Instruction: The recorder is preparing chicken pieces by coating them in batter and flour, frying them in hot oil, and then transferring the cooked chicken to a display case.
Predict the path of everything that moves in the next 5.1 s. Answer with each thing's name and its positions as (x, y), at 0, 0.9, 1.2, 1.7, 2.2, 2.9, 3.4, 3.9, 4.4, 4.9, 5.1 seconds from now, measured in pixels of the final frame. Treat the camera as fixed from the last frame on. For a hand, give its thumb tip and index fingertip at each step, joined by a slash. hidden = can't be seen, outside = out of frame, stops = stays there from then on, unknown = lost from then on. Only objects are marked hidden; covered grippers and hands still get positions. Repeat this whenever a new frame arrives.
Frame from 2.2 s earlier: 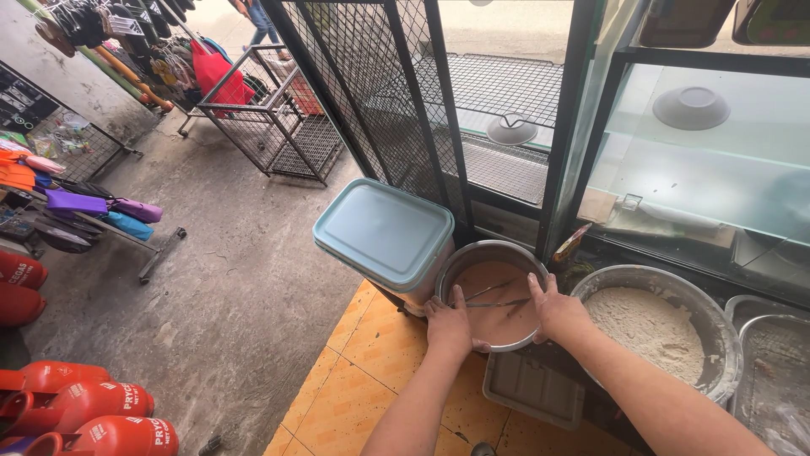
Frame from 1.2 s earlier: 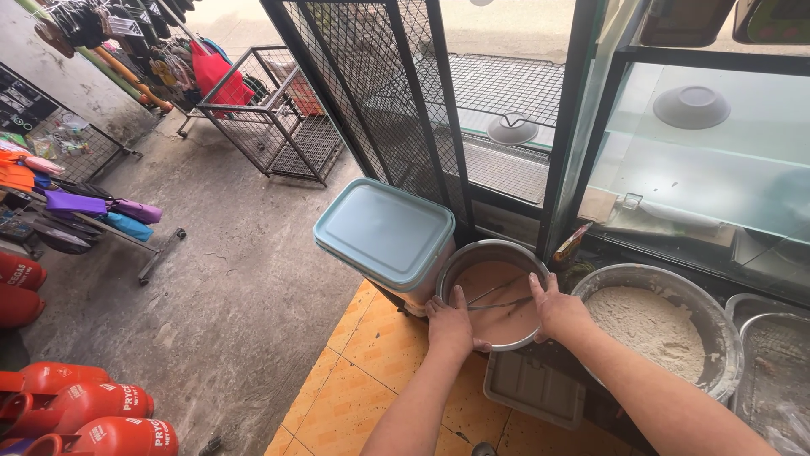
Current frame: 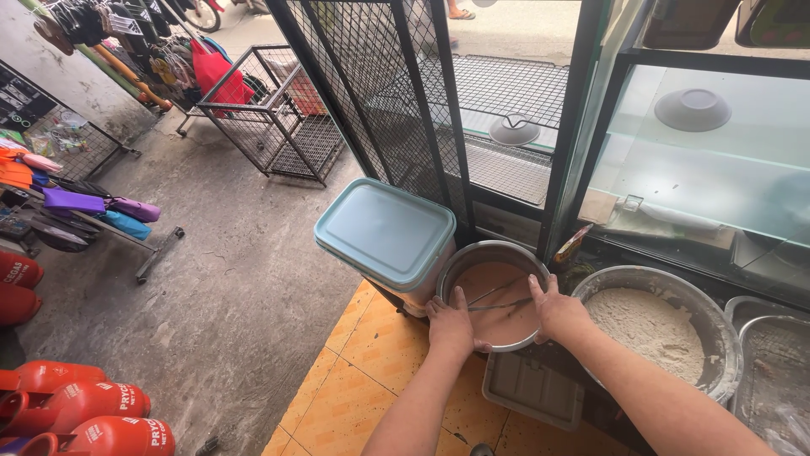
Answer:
left hand: (490, 354)/(455, 286) (490, 354)/(455, 285) (490, 353)/(455, 286) (490, 354)/(455, 286) (489, 354)/(455, 287) (486, 350)/(454, 287) (487, 353)/(456, 289) (486, 353)/(457, 288) (487, 353)/(456, 288) (483, 343)/(447, 287) (466, 302)/(456, 278)

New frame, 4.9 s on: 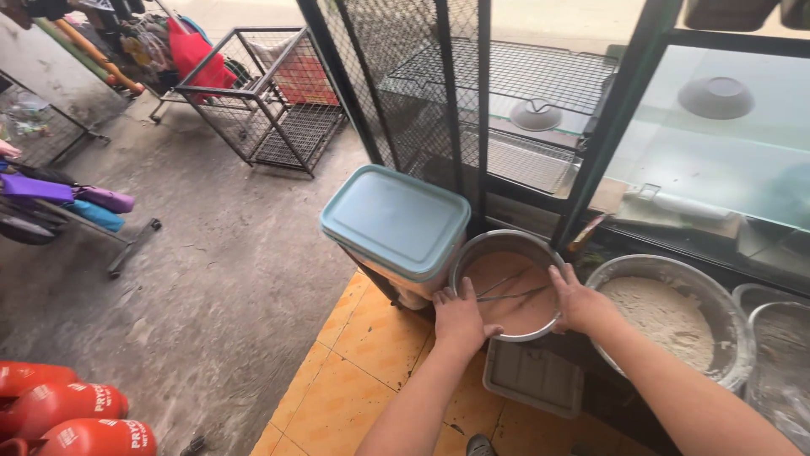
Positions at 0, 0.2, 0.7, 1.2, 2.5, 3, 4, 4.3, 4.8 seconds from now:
metal tongs: (501, 290) (501, 290) (501, 290) (495, 284) (526, 268) (520, 284) (530, 267) (557, 260) (583, 297)
small battered chicken piece: hidden hidden hidden hidden hidden hidden (492, 259) (504, 250) (542, 288)
left hand: (500, 332)/(462, 275) (489, 289)/(477, 265) (455, 244)/(439, 225) (457, 247)/(437, 224) stops
right hand: (561, 335)/(555, 265) (557, 336)/(557, 269) (513, 318)/(510, 295) (491, 286)/(491, 275) (538, 258)/(540, 258) (527, 285)/(528, 280) (541, 265)/(539, 261) (569, 257)/(569, 256) (597, 293)/(602, 294)

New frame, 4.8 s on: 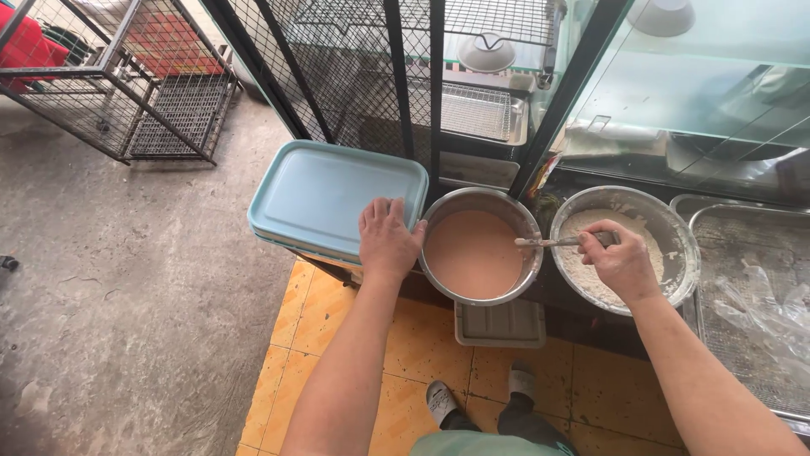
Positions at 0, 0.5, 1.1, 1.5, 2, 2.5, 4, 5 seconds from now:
metal tongs: (559, 242) (563, 240) (555, 238) (552, 234) (642, 234) (646, 237) (502, 250) (499, 225)
small battered chicken piece: (521, 243) (518, 244) (510, 246) (506, 241) (592, 239) (597, 241) (585, 238) (585, 238)
right hand: (580, 237)/(582, 237) (596, 231)/(596, 231) (594, 226)/(592, 228) (599, 221)/(595, 224) (681, 227)/(679, 225) (681, 234)/(678, 230) (527, 226)/(528, 225) (514, 215)/(516, 215)

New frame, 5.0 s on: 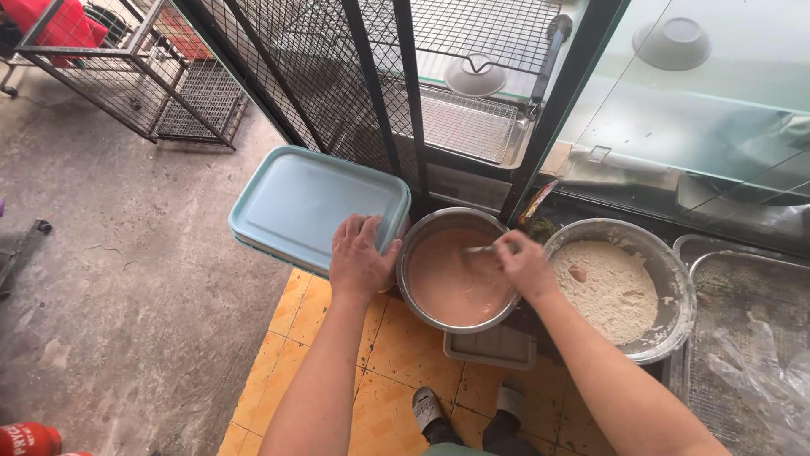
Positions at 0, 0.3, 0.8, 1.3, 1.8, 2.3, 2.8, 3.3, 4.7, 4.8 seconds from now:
metal tongs: (487, 250) (478, 256) (452, 294) (488, 277) stops
clear plastic glove: (762, 374) (762, 374) (762, 374) (762, 374) (794, 389) (753, 383) (736, 370) (732, 368) (689, 309) (675, 309)
left hand: (397, 243)/(377, 217) (399, 243)/(378, 216) (401, 244)/(379, 216) (402, 245)/(382, 217) (406, 241)/(386, 216) (440, 239)/(419, 209) (768, 401)/(770, 372) outside/(800, 422) (723, 383)/(723, 380) (703, 377)/(701, 373)
right hand: (498, 245)/(500, 245) (494, 247)/(497, 248) (456, 288)/(457, 283) (507, 282)/(506, 260) (809, 369)/outside outside outside outside (790, 295)/(721, 258) (719, 267)/(693, 255)

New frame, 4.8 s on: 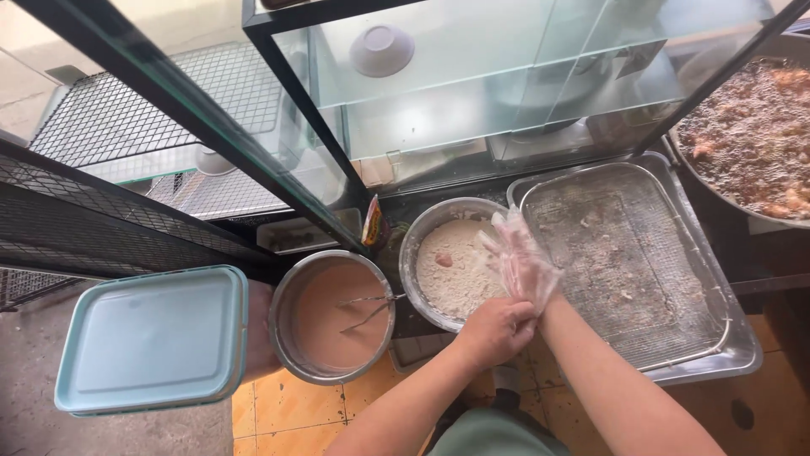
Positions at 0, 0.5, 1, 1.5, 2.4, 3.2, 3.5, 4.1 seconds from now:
left hand: (533, 326)/(532, 322) (434, 296)/(431, 297) (396, 279)/(397, 279) (397, 277)/(396, 278) (400, 278)/(401, 280) (418, 278)/(417, 278) (428, 277)/(426, 277) (441, 279)/(439, 278)
right hand: (513, 219)/(506, 209) (459, 270)/(464, 260) (439, 242)/(451, 255) (445, 255)/(455, 253) (457, 261)/(481, 257) (462, 257)/(460, 256) (461, 255)/(470, 251) (480, 282)/(486, 270)

